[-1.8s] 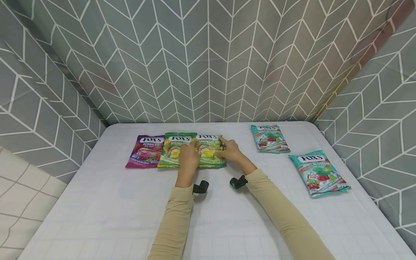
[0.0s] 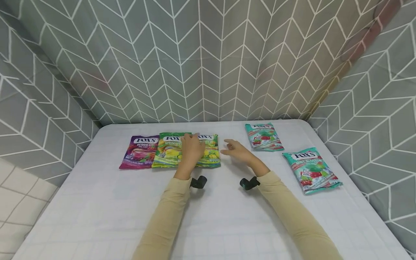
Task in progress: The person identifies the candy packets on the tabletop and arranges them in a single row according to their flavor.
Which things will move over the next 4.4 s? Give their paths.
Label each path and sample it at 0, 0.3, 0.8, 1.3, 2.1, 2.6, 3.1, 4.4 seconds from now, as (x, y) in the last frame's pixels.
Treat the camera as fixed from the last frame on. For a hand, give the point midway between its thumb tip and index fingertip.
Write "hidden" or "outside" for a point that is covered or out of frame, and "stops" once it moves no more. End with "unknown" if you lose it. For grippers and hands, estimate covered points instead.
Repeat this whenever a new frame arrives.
teal Fox's mint candy packet: (264, 136) (264, 136) (262, 137) (261, 138) (259, 144) (248, 147) (231, 150) (226, 152)
left hand: (201, 139) (227, 138) (245, 140) (247, 140) (245, 146) (234, 149) (217, 149) (215, 152)
right hand: (222, 145) (244, 139) (275, 135) (275, 137) (271, 144) (259, 144) (242, 145) (235, 145)

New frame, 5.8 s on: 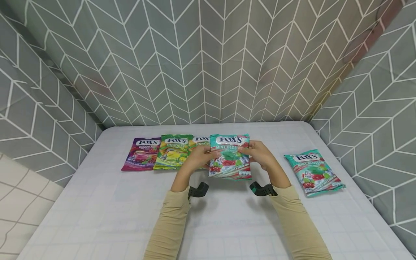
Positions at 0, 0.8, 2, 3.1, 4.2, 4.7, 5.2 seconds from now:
right hand: (238, 148) (246, 142) (243, 142) (243, 147) (242, 145) (242, 145) (245, 152)

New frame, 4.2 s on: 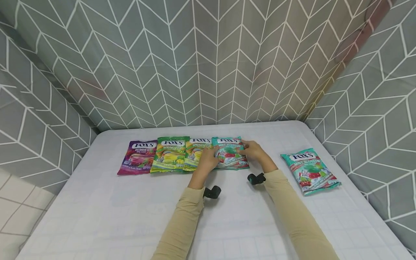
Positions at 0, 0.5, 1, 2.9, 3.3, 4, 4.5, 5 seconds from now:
teal Fox's mint candy packet: (309, 171) (309, 171) (309, 171) (305, 176) (299, 175) (256, 160) (231, 152) (226, 152)
left hand: (218, 153) (218, 153) (218, 152) (292, 181) (284, 177) (242, 159) (216, 148) (213, 147)
right hand: (239, 146) (239, 145) (242, 153) (319, 172) (314, 168) (268, 155) (241, 148) (235, 147)

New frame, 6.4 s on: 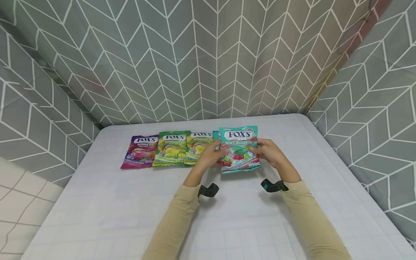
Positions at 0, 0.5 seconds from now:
teal Fox's mint candy packet: (239, 149) (256, 142)
left hand: (226, 145) (242, 145)
right hand: (249, 145) (268, 136)

